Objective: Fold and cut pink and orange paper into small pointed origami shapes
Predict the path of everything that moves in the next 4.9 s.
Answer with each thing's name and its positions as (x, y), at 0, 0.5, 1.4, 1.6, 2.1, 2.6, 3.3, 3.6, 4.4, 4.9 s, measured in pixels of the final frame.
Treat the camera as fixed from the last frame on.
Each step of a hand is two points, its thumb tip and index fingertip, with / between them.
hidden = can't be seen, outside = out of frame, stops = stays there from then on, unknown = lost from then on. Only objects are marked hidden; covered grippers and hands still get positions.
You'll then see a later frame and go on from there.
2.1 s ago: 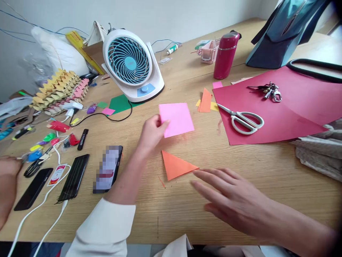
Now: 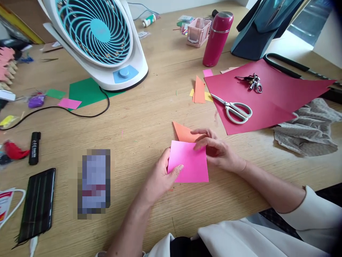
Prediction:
pink origami paper: (189, 162) (182, 159) (185, 150) (185, 149) (190, 150) (190, 154) (192, 157) (191, 158) (190, 169) (190, 167)
left hand: (183, 165)/(182, 155) (188, 170)/(177, 147) (184, 161)/(182, 161) (183, 160)/(184, 167) (184, 165)/(184, 164) (182, 164)/(180, 163) (191, 174)/(180, 156) (161, 157)/(178, 156) (175, 158)/(177, 159) (177, 161)/(177, 165)
right hand: (198, 158)/(195, 153) (194, 163)/(195, 158) (195, 154)/(196, 138) (198, 153)/(197, 141) (203, 150)/(201, 149) (206, 152)/(199, 152) (203, 144)/(201, 142) (203, 146)/(203, 145) (201, 154)/(197, 160) (205, 148)/(196, 150)

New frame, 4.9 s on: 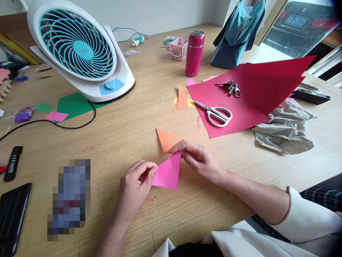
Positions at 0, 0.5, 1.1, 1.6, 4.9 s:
pink origami paper: (168, 173) (172, 179) (174, 182) (168, 173) (172, 181)
left hand: (156, 168)/(157, 172) (162, 171)/(162, 179) (165, 172)/(163, 180) (149, 168)/(147, 175) (165, 174)/(165, 180)
right hand: (181, 153)/(172, 155) (173, 168)/(173, 170) (172, 173)/(175, 175) (182, 161)/(192, 164) (197, 168)/(191, 164)

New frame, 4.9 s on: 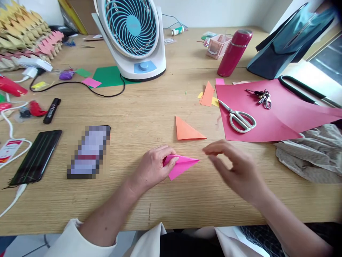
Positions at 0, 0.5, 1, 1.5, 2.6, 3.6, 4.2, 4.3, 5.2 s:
pink origami paper: (181, 165) (180, 166) (179, 166) (179, 164) (183, 163) (177, 158) (176, 157) (176, 157) (181, 158)
left hand: (175, 157)/(174, 162) (175, 158)/(172, 166) (172, 154)/(171, 159) (172, 154)/(172, 158) (177, 166)/(185, 160) (181, 171)/(193, 161) (180, 171)/(192, 159) (180, 171)/(192, 159) (179, 168)/(193, 159)
right hand: (212, 157)/(206, 152) (194, 162)/(194, 164) (193, 158)/(196, 163) (198, 164)/(188, 162) (192, 168)/(186, 165) (204, 176)/(195, 166) (202, 170)/(196, 168) (202, 170)/(195, 166) (206, 168)/(193, 163)

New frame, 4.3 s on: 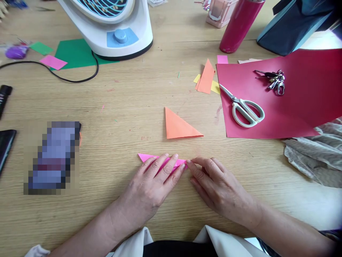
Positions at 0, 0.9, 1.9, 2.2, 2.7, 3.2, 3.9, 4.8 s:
pink origami paper: (164, 163) (170, 164) (161, 171) (160, 164) (171, 159) (123, 156) stops
left hand: (169, 181)/(183, 164) (167, 177)/(185, 165) (161, 163)/(159, 168) (164, 163)/(163, 168) (168, 161)/(165, 166) (169, 161)/(176, 161) (170, 161)/(174, 162) (168, 161)/(168, 165)
right hand: (195, 179)/(188, 172) (201, 176)/(185, 169) (179, 160)/(178, 162) (171, 163)/(172, 159) (171, 163)/(173, 161) (173, 162)/(172, 152) (174, 162)/(173, 149) (177, 162)/(176, 166)

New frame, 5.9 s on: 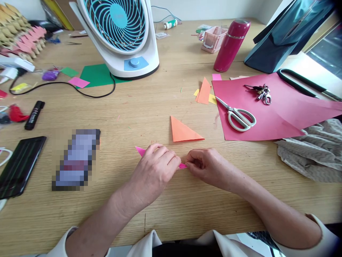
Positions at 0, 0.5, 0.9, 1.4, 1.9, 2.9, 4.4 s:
pink origami paper: (181, 166) (176, 167) (173, 172) (173, 172) (173, 174) (173, 169) (175, 173)
right hand: (190, 165)/(190, 170) (185, 165)/(184, 166) (182, 165)/(184, 167) (183, 162)/(183, 167) (183, 165)/(185, 168) (186, 158)/(191, 163) (188, 163)/(192, 168)

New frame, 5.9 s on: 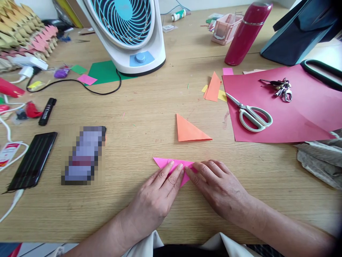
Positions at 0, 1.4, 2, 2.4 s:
pink origami paper: (179, 168) (182, 170) (177, 176) (177, 167)
left hand: (173, 189)/(185, 173) (177, 189)/(179, 172) (167, 172)/(167, 165) (170, 167)/(166, 166)
right hand: (202, 182)/(186, 171) (211, 177)/(204, 167) (188, 174)/(191, 170) (183, 169)/(191, 172)

